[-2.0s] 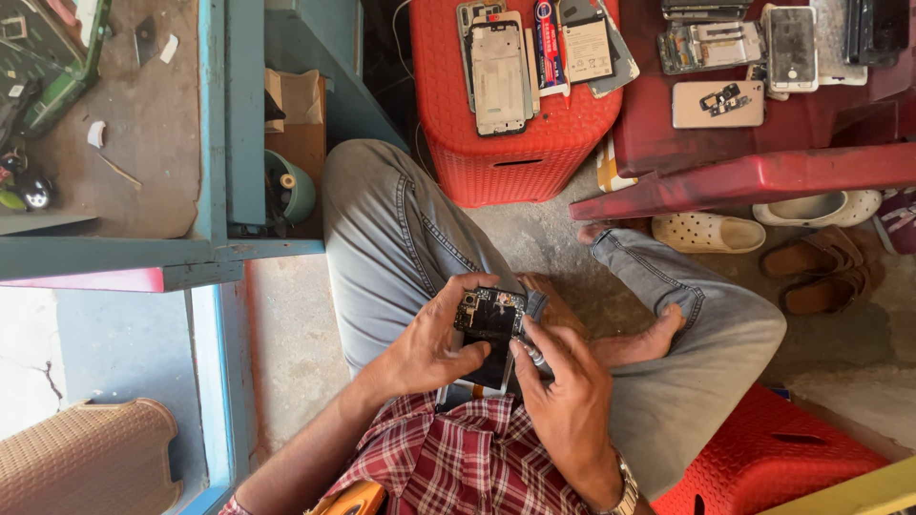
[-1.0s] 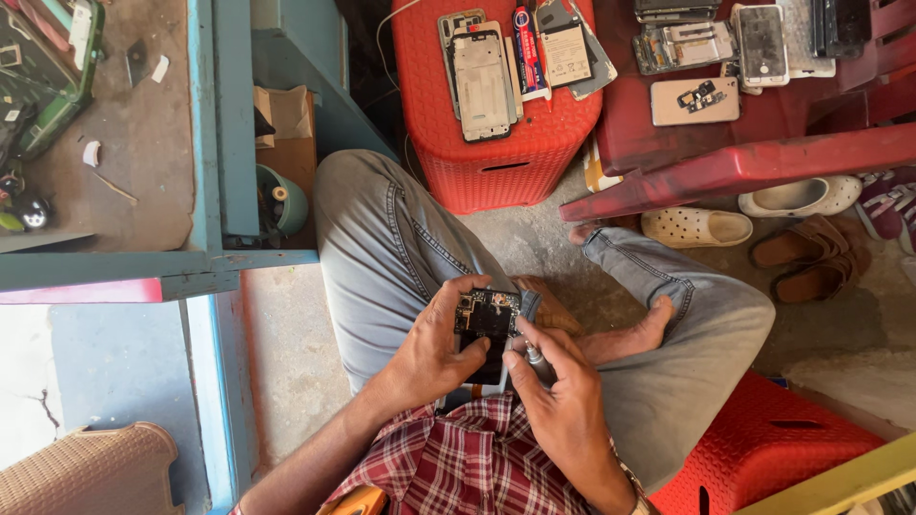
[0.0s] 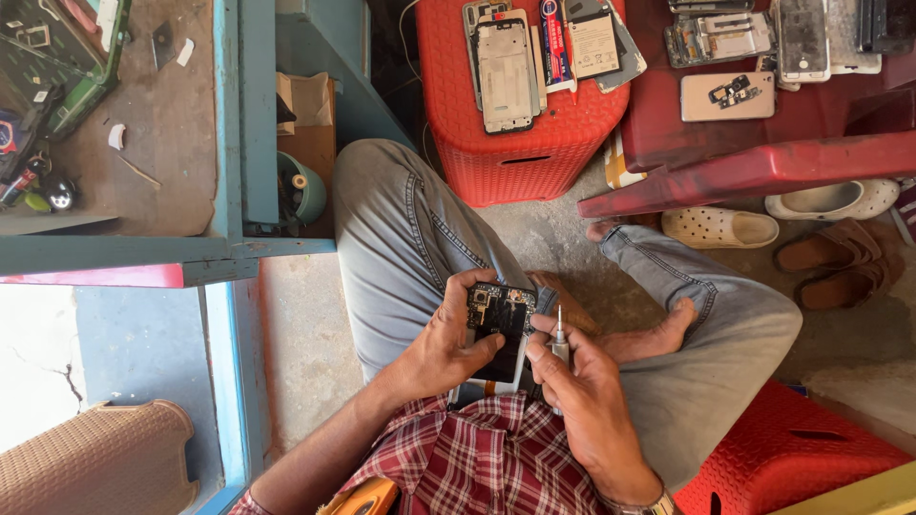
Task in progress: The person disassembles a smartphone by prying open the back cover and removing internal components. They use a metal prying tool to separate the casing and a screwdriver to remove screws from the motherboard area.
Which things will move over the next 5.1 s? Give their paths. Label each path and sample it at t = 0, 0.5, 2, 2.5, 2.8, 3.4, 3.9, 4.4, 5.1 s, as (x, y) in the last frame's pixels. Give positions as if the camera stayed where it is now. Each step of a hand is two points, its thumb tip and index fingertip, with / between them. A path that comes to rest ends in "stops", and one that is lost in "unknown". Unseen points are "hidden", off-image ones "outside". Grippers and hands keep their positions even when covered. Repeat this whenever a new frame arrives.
small silver precision screwdriver: (560, 348) (574, 335) (559, 342) (549, 330) (551, 329) (567, 313) (570, 338) (557, 355) (551, 350)
left hand: (502, 341)/(492, 275) (508, 347)/(498, 277) (489, 340)/(521, 295) (477, 333)/(523, 296) (484, 330)/(515, 273) (494, 346)/(499, 276) (474, 334)/(489, 272) (470, 338)/(479, 275) (472, 338)/(478, 272)
right hand: (534, 350)/(531, 322) (536, 329)/(535, 327) (526, 345)/(536, 308) (512, 351)/(537, 290) (515, 343)/(540, 291) (542, 325)/(542, 295) (540, 330)/(543, 308) (533, 348)/(539, 317) (528, 359)/(530, 321)

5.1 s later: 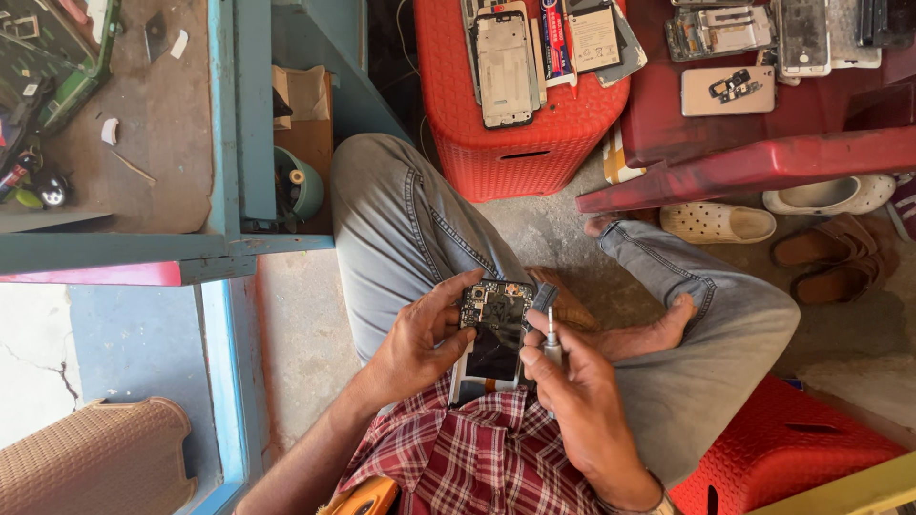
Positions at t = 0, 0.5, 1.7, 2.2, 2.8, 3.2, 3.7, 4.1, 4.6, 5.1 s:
small silver precision screwdriver: (552, 346) (567, 330) (567, 329) (565, 330) (574, 326) (569, 326) (570, 319) (566, 313) (560, 304) (552, 315)
left hand: (472, 334)/(478, 268) (473, 338)/(485, 277) (504, 349)/(498, 286) (518, 359)/(527, 292) (525, 339)/(527, 295) (484, 317)/(505, 241) (466, 268)/(507, 260) (470, 272)/(509, 266) (475, 326)/(505, 264) (503, 325)/(507, 270)
right hand: (529, 355)/(531, 317) (532, 330)/(530, 330) (529, 321)/(533, 329) (527, 324)/(531, 330) (541, 325)/(543, 305) (530, 331)/(546, 290) (532, 323)/(544, 278) (505, 377)/(520, 300) (523, 312)/(541, 275) (524, 327)/(543, 276)

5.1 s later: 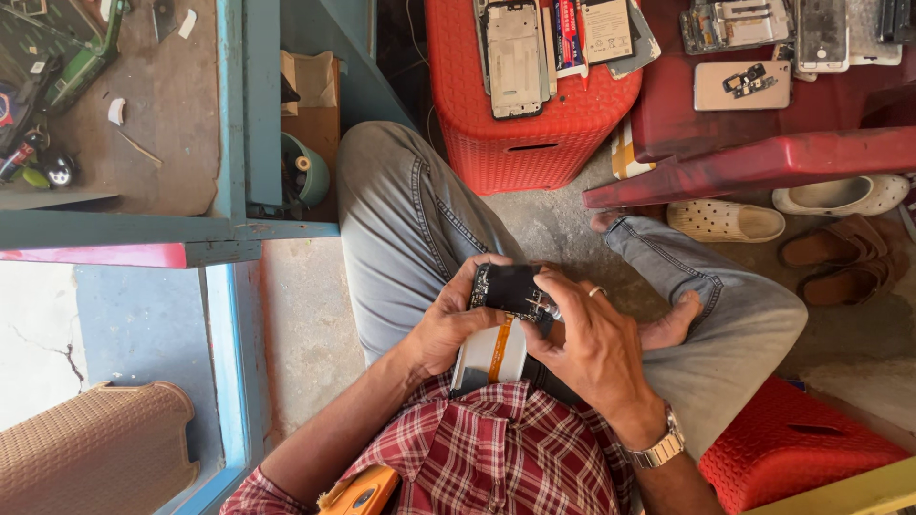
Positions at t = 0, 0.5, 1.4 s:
small silver precision screwdriver: (554, 312) (560, 316) (569, 335)
right hand: (525, 323)/(546, 273) (525, 325)/(552, 275) (528, 324)/(554, 298)

